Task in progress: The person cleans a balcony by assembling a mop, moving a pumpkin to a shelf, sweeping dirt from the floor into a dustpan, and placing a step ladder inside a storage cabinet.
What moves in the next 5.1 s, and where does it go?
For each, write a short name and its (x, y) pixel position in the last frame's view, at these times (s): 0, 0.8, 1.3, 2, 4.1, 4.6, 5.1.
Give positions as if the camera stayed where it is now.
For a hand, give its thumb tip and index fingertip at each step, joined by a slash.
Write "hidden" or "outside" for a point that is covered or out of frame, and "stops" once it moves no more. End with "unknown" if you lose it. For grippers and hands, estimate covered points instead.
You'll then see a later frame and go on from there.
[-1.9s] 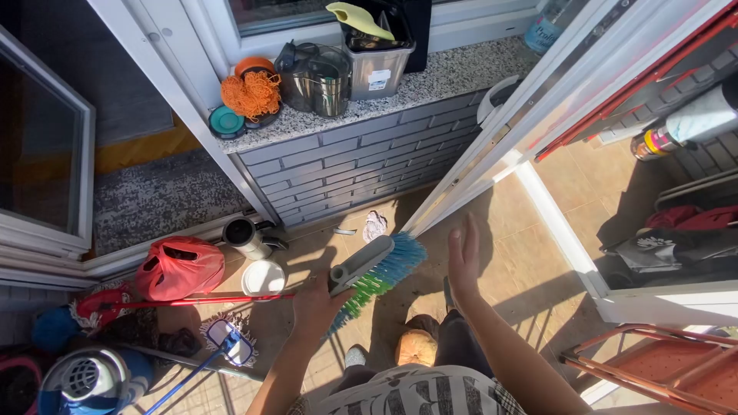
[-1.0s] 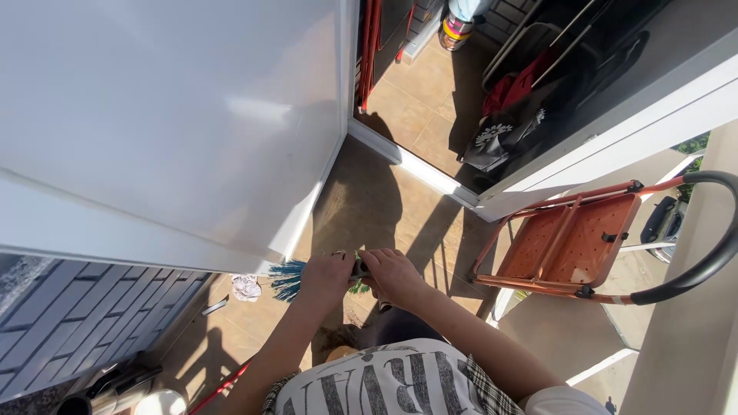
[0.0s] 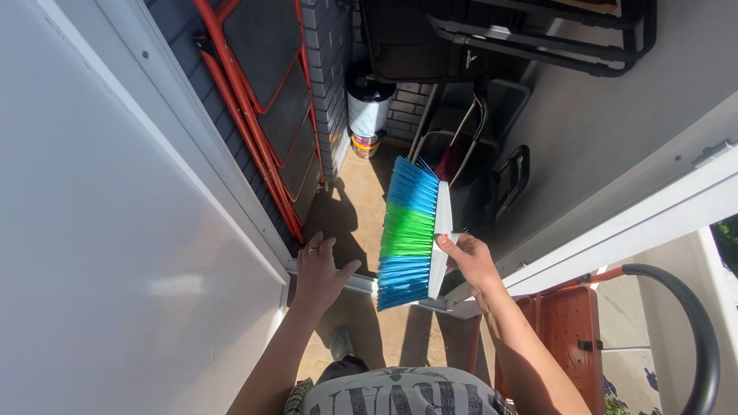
blue and green broom head: (415, 234) (341, 140) (352, 52) outside hidden hidden hidden
left hand: (355, 264)/(329, 238) (324, 143)/(321, 120) (337, 66)/(329, 29) (310, 63)/(307, 51) (251, 154)/(244, 154) (212, 288)/(207, 293) outside
right hand: (440, 238)/(438, 240) (360, 151)/(349, 160) (386, 58)/(375, 70) outside outside (176, 161)/(158, 165) outside

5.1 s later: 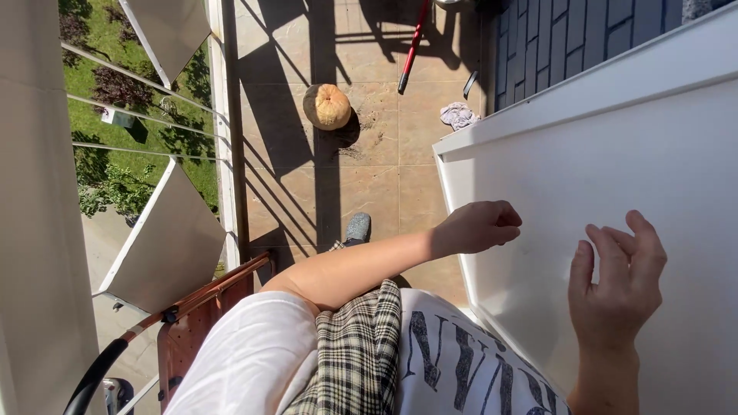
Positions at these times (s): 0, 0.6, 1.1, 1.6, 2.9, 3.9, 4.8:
white cabinet door: (600, 196) (612, 170) (465, 100) (465, 100) (465, 100) hidden hidden
red-handled mop: (414, 46) (414, 46) (414, 46) (414, 46) outside outside outside
left hand: (518, 231)/(514, 226) (374, 89)/(374, 90) (360, 71)/(358, 76) (356, 100)/(356, 105) (303, 66)/(304, 74) outside outside
right hand: (587, 240)/(594, 234) (470, 118)/(473, 105) (438, 107)/(437, 110) (419, 108)/(420, 109) outside outside outside

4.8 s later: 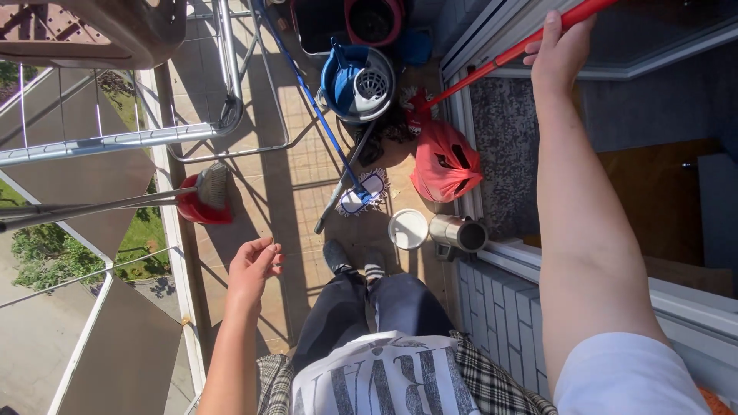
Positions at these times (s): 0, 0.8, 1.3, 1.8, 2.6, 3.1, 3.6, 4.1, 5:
red-handled mop: (490, 67) (427, 90) (406, 98) (406, 98) (406, 98) (406, 98) (406, 98) (406, 98) hidden
blue-handled flat mop: (314, 106) (314, 106) (314, 106) (308, 169) (297, 175) (285, 182) (323, 188) (324, 187) outside
blue duster with gray pole: (360, 148) (360, 148) (360, 148) (360, 148) (377, 154) (427, 134) (443, 129) (413, 187) outside
left hand: (272, 245)/(271, 238) (313, 211)/(311, 213) (327, 222)/(328, 226) (328, 192)/(316, 192) (299, 239)/(292, 246) (284, 283)/(277, 296) (293, 323)/(285, 332) (291, 365)/(290, 366) outside

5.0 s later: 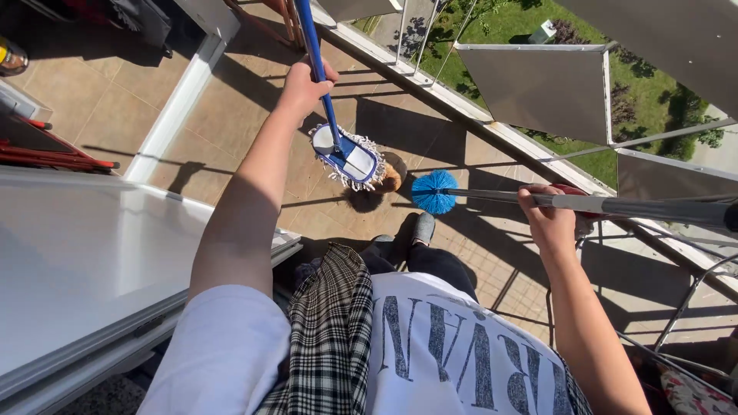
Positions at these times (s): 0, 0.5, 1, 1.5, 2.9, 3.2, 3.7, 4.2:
blue-handled flat mop: (314, 52) (258, 63) (259, 71) (199, 19) outside outside outside outside
blue duster with gray pole: (525, 198) (402, 34) (288, 47) (197, 41) outside outside outside outside
left hand: (332, 85)/(331, 77) (283, 73)/(278, 74) (274, 80)/(270, 79) (233, 71)/(224, 62) (27, 6)/(40, 16) outside outside outside
right hand: (519, 192)/(524, 191) (392, 29)/(402, 15) (262, 13)/outside (177, 33)/(165, 23) outside outside outside outside

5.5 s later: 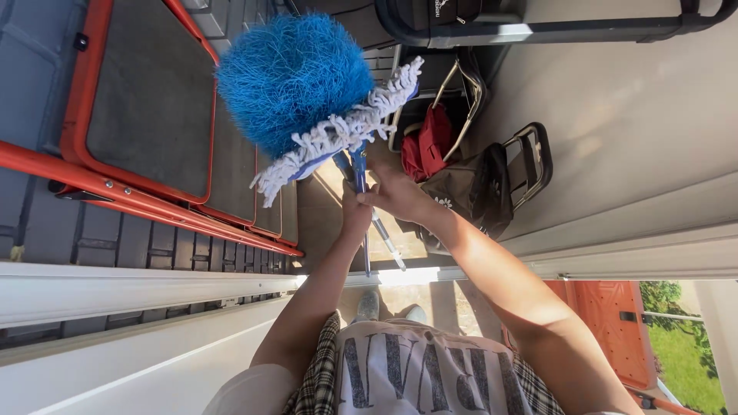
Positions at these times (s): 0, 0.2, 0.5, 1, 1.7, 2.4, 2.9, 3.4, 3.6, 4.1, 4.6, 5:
blue-handled flat mop: (357, 171) (370, 180) (439, 194) (502, 208) (513, 197) (492, 217) (359, 194) (350, 181) (344, 188) (343, 194) (366, 193) (463, 176)
blue duster with gray pole: (344, 164) (356, 149) (466, 162) (568, 224) (589, 182) (584, 210) (586, 215) (643, 136) (617, 112) (579, 124) (563, 124) (561, 145)
left hand: (375, 187)/(362, 179) (390, 204)/(392, 193) (438, 211)/(445, 187) (498, 234)/(508, 226) (518, 223)/(513, 223) (475, 226)/(474, 220) (365, 205)/(371, 193) (358, 195)/(358, 188) (358, 201)/(361, 190) (361, 203)/(364, 196) (384, 199)/(388, 187) (447, 177)/(452, 177)
right hand: (361, 196)/(366, 166) (362, 202)/(361, 177) (422, 216)/(432, 191) (562, 211)/(556, 215) (588, 199)/(596, 195) (586, 199)/(583, 199) (705, 237)/(682, 242) outside (688, 122)/(680, 121) (573, 142)/(575, 131) (569, 136)/(563, 126) (549, 159)/(535, 155)

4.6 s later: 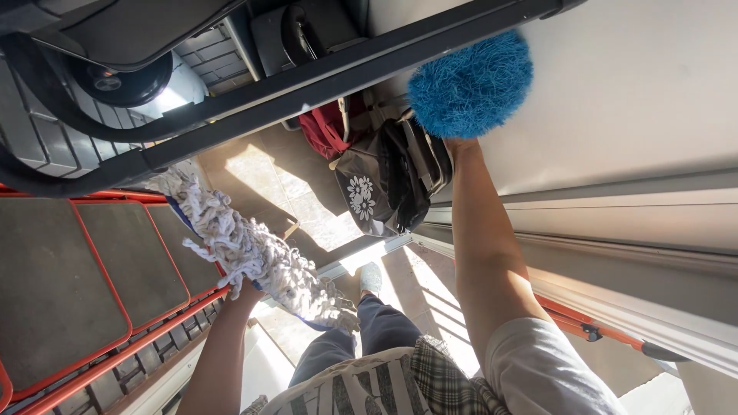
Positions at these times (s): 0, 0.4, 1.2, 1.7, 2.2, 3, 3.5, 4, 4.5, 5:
blue-handled flat mop: (251, 263) (358, 206) (452, 287) (471, 391) (532, 245) (496, 117) (467, 82) (492, 111) (478, 84) (487, 115)
blue duster with gray pole: (455, 98) (459, 129) (441, 151) (441, 151) (441, 151) (441, 151) (441, 151) (453, 153) (443, 136) (448, 141)
left hand: (277, 260)/(277, 241) (338, 216)/(346, 210) (402, 289)/(405, 275) outside (546, 271)/(549, 260) (327, 269)/(324, 260) (420, 189)/(393, 161) (438, 164)/(404, 142) (435, 156)/(399, 135) (429, 153)/(388, 130)
right hand: (468, 101)/(457, 92) (452, 136)/(437, 135) (483, 352)/(491, 302) unknown

